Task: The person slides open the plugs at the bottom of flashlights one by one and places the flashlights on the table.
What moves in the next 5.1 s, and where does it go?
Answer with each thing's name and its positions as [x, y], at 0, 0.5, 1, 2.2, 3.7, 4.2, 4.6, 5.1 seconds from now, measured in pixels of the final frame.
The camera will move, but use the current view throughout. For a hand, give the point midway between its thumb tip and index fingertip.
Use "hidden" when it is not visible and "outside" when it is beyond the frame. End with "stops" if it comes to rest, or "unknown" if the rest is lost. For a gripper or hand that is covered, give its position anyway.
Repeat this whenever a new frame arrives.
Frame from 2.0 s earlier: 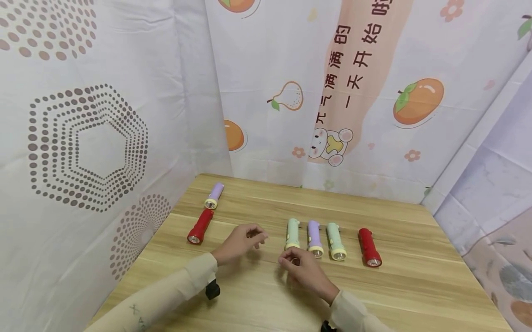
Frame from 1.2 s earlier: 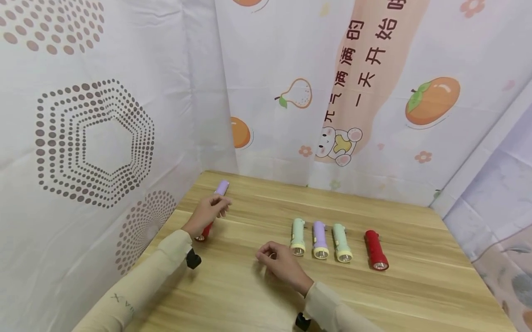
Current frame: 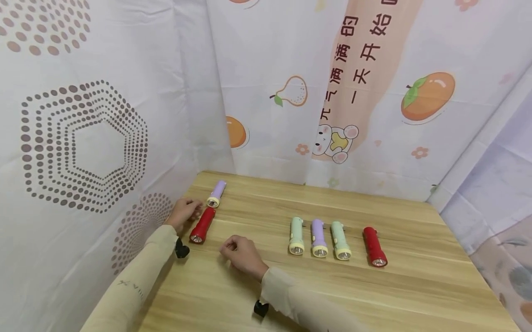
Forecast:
red flashlight: [203, 225] [203, 225] [202, 224] [205, 224] [222, 231] [232, 239] [242, 242] [252, 249]
left hand: [197, 204] [200, 205] [205, 210] [203, 212] [216, 214] [227, 220] [239, 225] [249, 231]
right hand: [217, 252] [207, 246] [197, 243] [197, 240] [216, 246] [229, 254] [240, 259] [251, 266]

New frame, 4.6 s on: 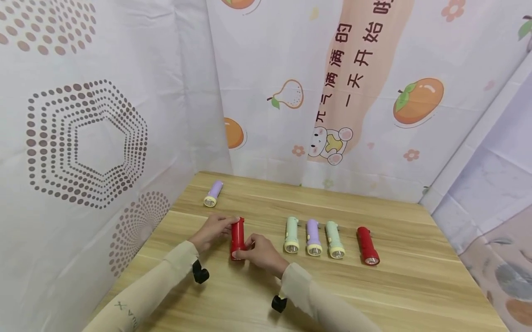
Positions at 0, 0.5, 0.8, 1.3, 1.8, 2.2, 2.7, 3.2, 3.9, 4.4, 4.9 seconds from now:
red flashlight: [238, 238] [248, 245] [252, 246] [256, 248] [258, 249] [261, 254] [262, 261] stops
left hand: [235, 223] [245, 229] [249, 231] [253, 232] [255, 232] [257, 237] [259, 252] [259, 260] [258, 253] stops
right hand: [236, 256] [246, 263] [251, 265] [256, 267] [258, 267] [258, 270] stops

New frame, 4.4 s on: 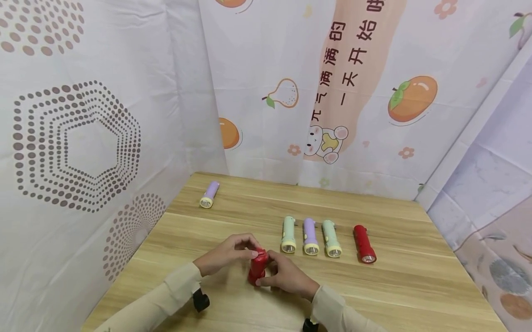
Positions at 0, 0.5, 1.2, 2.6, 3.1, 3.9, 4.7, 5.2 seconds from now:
red flashlight: [258, 267] [258, 266] [258, 266] [258, 266] [258, 263] [256, 252] [260, 240] [262, 235]
left hand: [256, 255] [257, 255] [259, 255] [257, 261] [257, 255] [254, 234] [257, 221] [261, 218]
right hand: [254, 275] [254, 275] [254, 275] [254, 277] [254, 277] [255, 271] [259, 260] [260, 255]

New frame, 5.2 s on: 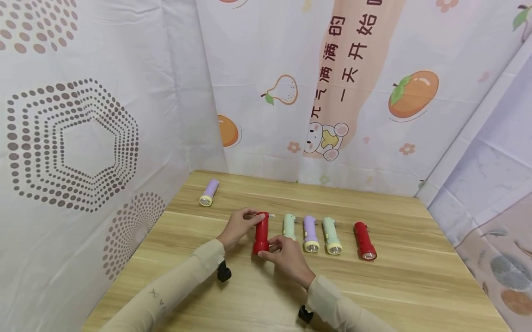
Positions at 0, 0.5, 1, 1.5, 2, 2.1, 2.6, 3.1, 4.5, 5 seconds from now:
left hand: [260, 216] [262, 214] [264, 214] [267, 215] [267, 217] [267, 217] [267, 218] [261, 221] [254, 246] [230, 217]
right hand: [260, 253] [262, 249] [263, 246] [265, 244] [266, 243] [266, 243] [267, 241] [269, 239] [272, 256] [250, 245]

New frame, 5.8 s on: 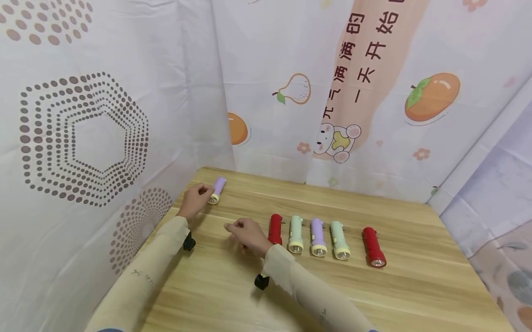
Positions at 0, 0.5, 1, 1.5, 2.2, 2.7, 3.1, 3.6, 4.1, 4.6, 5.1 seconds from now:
purple flashlight: [217, 190] [217, 190] [217, 190] [217, 190] [219, 194] [216, 198] [215, 198] [212, 199] [219, 210] [232, 225] [239, 238]
left hand: [209, 191] [207, 186] [209, 184] [213, 185] [219, 188] [215, 188] [213, 185] [212, 184] [217, 194] [229, 208] [237, 220]
right hand: [223, 231] [223, 219] [220, 213] [218, 207] [214, 204] [210, 209] [209, 211] [208, 214] [213, 227] [228, 244] [237, 259]

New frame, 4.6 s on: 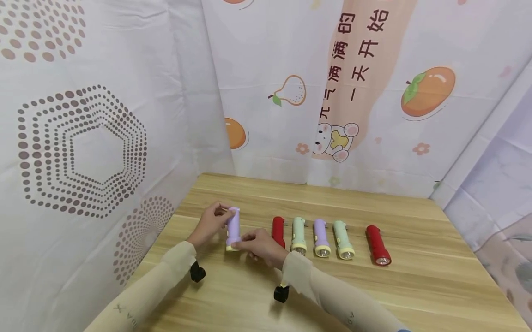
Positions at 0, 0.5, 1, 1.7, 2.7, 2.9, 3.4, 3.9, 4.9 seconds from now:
purple flashlight: [233, 229] [240, 242] [246, 252] [246, 254] [246, 261] stops
left hand: [230, 212] [239, 224] [245, 234] [243, 239] [243, 254] [242, 258] [242, 261] [243, 253] [243, 254]
right hand: [230, 248] [239, 263] [243, 272] [243, 275] stops

